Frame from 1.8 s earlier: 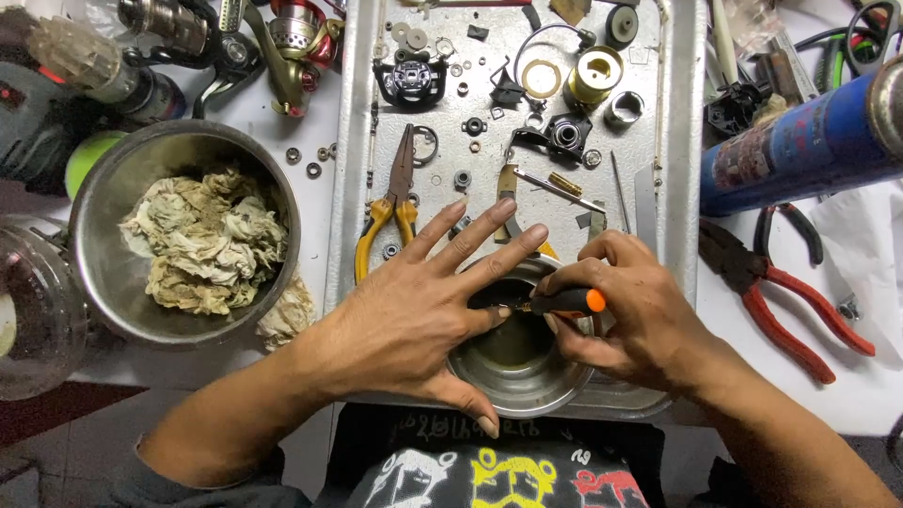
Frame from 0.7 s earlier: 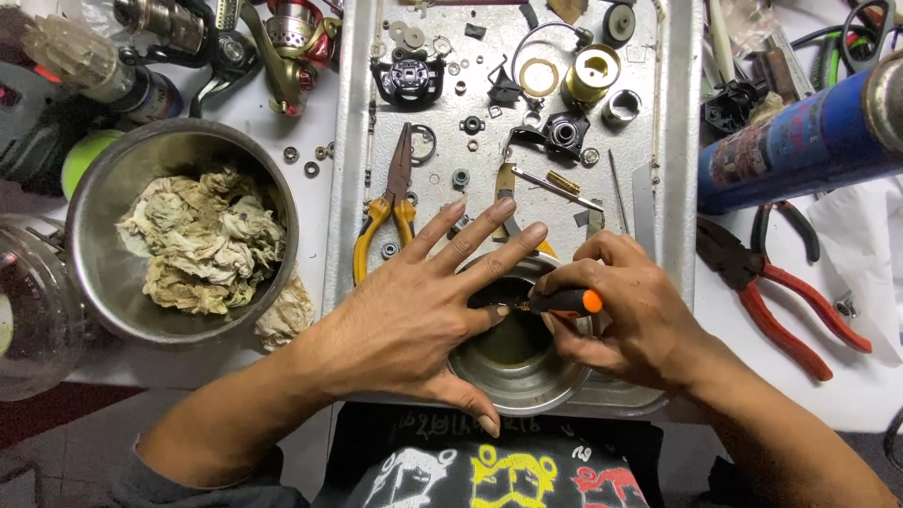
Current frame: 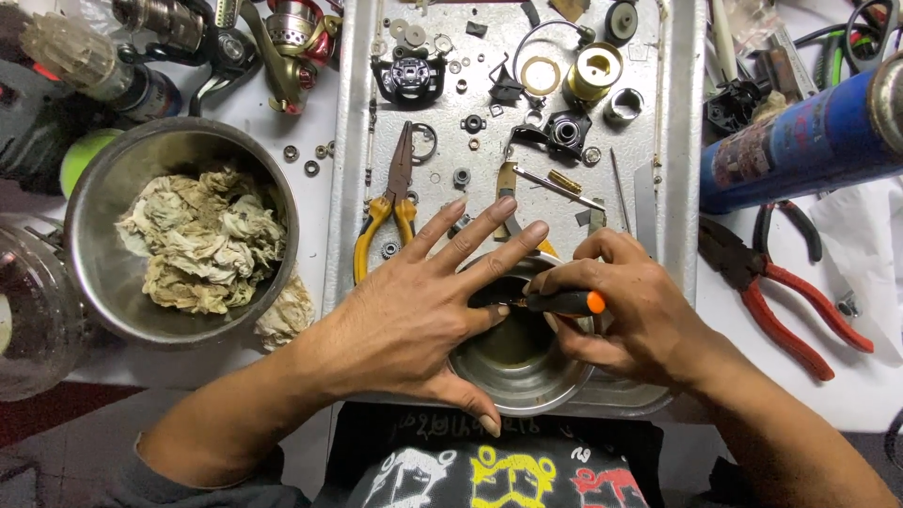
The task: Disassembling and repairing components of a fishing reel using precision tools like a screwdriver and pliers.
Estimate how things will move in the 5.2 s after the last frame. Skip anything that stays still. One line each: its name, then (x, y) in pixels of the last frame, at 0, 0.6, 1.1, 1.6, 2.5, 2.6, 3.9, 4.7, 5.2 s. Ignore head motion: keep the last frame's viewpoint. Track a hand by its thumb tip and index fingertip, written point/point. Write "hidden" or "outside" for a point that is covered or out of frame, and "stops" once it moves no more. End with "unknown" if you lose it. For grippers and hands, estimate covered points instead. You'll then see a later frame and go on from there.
left hand: (496, 438)/(509, 300) (500, 440)/(514, 300) (500, 438)/(516, 298) (497, 439)/(514, 298) (498, 439)/(519, 293) (498, 439)/(525, 290) (488, 431)/(530, 284) (502, 446)/(535, 282) (500, 451)/(545, 268)

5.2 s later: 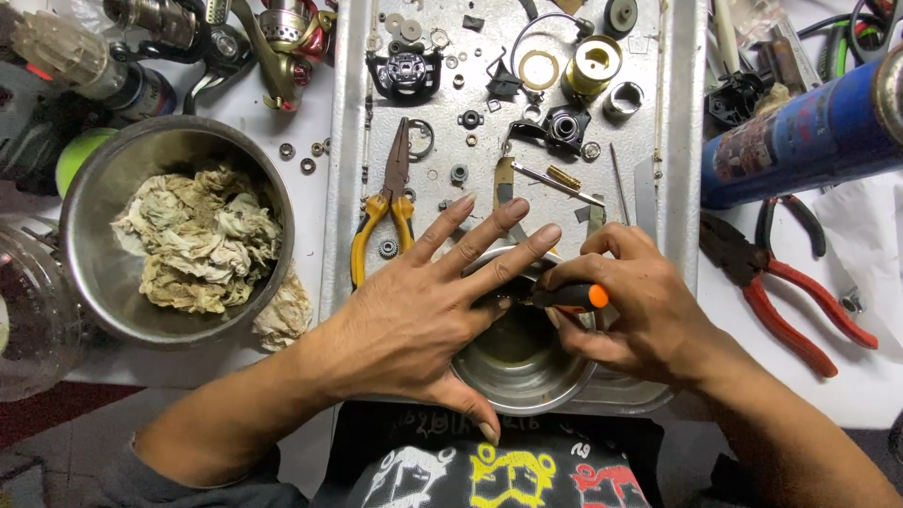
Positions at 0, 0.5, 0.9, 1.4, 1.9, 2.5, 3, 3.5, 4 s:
orange and black precision screwdriver: (564, 296) (562, 298) (563, 297) (571, 296) (597, 291) (600, 291) (652, 292) (659, 313) (651, 320)
left hand: (498, 450)/(543, 266) (499, 451)/(544, 267) (498, 455)/(553, 266) (493, 445)/(515, 295) (509, 306)/(469, 312) (522, 298)/(489, 302) (524, 306)/(525, 290) (537, 307)/(536, 279) (531, 310)/(525, 281)
right hand: (552, 316)/(548, 278) (548, 318)/(544, 283) (548, 316)/(551, 278) (553, 312)/(554, 278) (574, 313)/(571, 273) (574, 312)/(574, 278) (633, 309)/(638, 276) (641, 324)/(642, 288) (626, 331)/(623, 302)

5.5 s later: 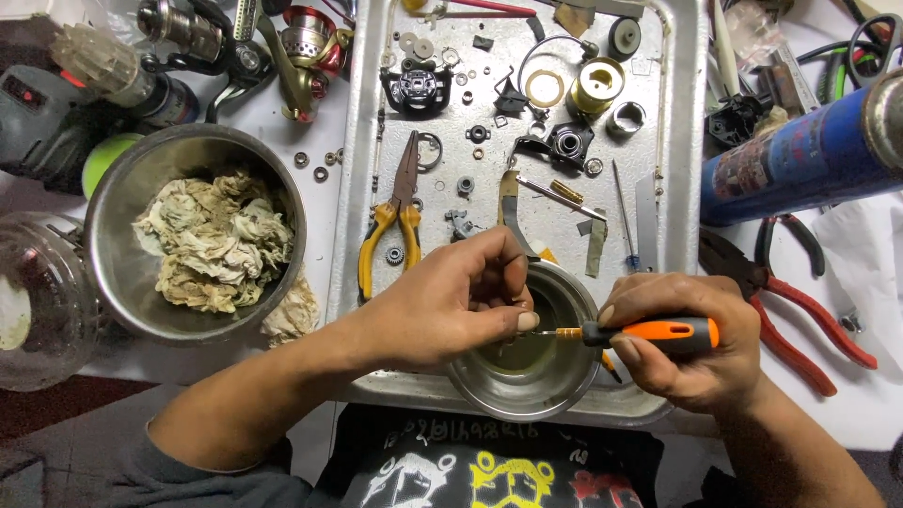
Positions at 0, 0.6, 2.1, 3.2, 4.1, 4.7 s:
orange and black precision screwdriver: (638, 334) (644, 338) (631, 341) (622, 360) stops
right hand: (615, 339)/(608, 318) (624, 344)/(612, 322) (595, 352)/(591, 330) (581, 354)/(585, 341) stops

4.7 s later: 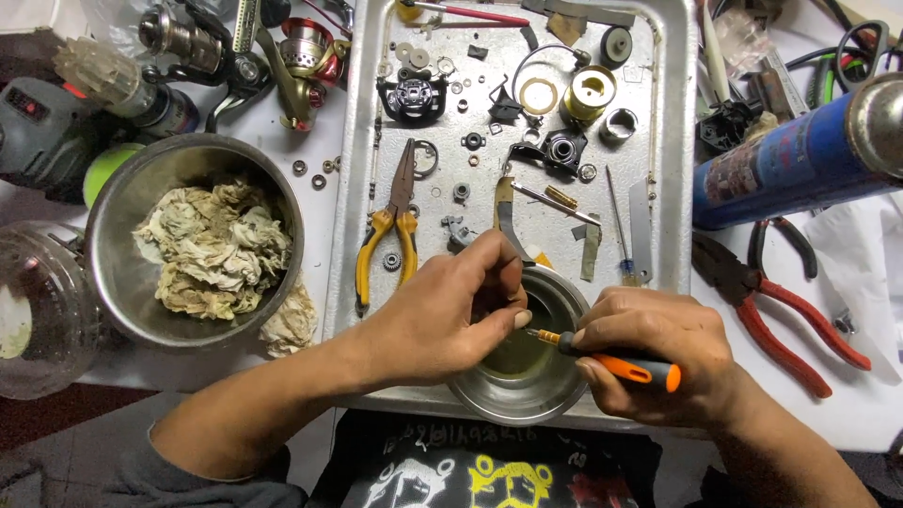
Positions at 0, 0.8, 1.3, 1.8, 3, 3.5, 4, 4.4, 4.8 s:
orange and black precision screwdriver: (612, 358) (619, 363) (660, 329) (656, 338) (641, 344) (634, 362) (631, 364) (629, 358) (630, 355)
right hand: (572, 361)/(576, 341) (581, 360)/(584, 340) (645, 334)/(628, 315) (631, 346)/(615, 324) (606, 348)/(595, 326) (596, 366)/(586, 338) (591, 362)/(584, 338) (589, 354)/(585, 332) (589, 349)/(585, 335)

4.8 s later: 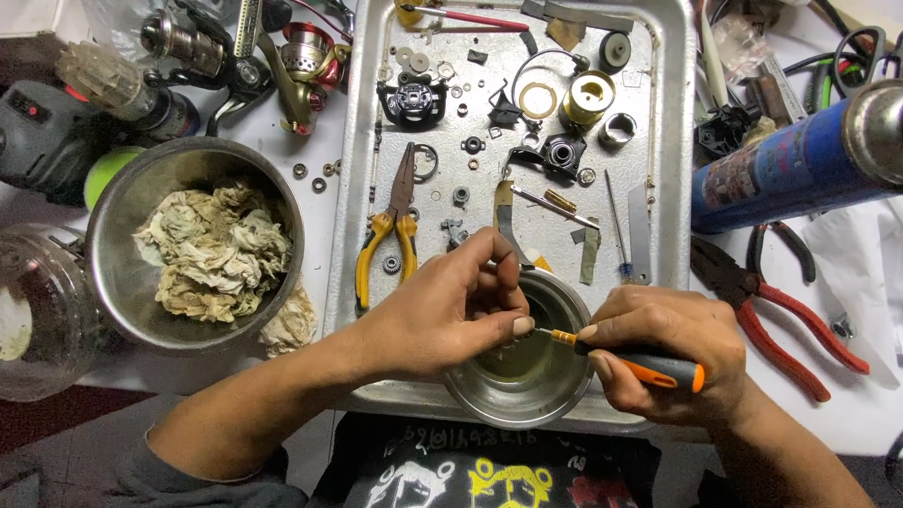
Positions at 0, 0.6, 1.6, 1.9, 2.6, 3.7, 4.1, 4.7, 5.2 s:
orange and black precision screwdriver: (629, 360) (614, 315) (595, 318) (595, 317) (649, 342) (639, 352) (641, 340) (640, 341) (637, 353)
tiny metal ball bearing: (533, 332) (539, 334) (545, 324) (547, 324) (532, 298) (535, 307) (535, 307) (535, 308) (533, 316)
left hand: (526, 324)/(508, 288) (532, 325)/(505, 280) (531, 325)/(517, 273) (533, 326)/(521, 272) (519, 297)/(496, 248) (522, 309)/(504, 263) (522, 308)/(501, 262) (520, 307)/(499, 262) (522, 315)/(503, 270)
right hand: (588, 353)/(585, 339) (574, 340)/(577, 302) (559, 346)/(571, 309) (544, 347)/(574, 308) (616, 357)/(594, 311) (591, 347)/(601, 316) (598, 336)/(599, 312) (599, 336)/(594, 313) (589, 350)/(579, 328)

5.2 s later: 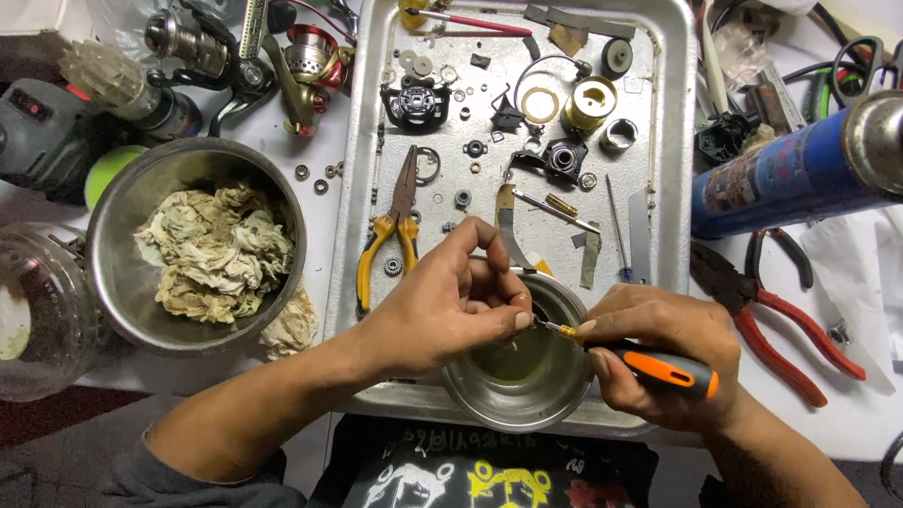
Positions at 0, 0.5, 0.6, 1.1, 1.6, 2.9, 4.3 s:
orange and black precision screwdriver: (639, 358) (654, 341) (645, 330) (602, 359) (616, 324) (646, 347) (642, 339)
left hand: (524, 319)/(506, 274) (523, 319)/(502, 274) (525, 314)/(502, 271) (531, 328)/(513, 280) (534, 329)/(520, 273) (526, 323)/(516, 272) (530, 338)/(526, 287)
right hand: (591, 355)/(581, 333) (623, 353)/(599, 307) (610, 359)/(599, 290) (565, 359)/(560, 336) (570, 328)/(577, 304) (588, 341)/(575, 317) (582, 335)/(566, 329)

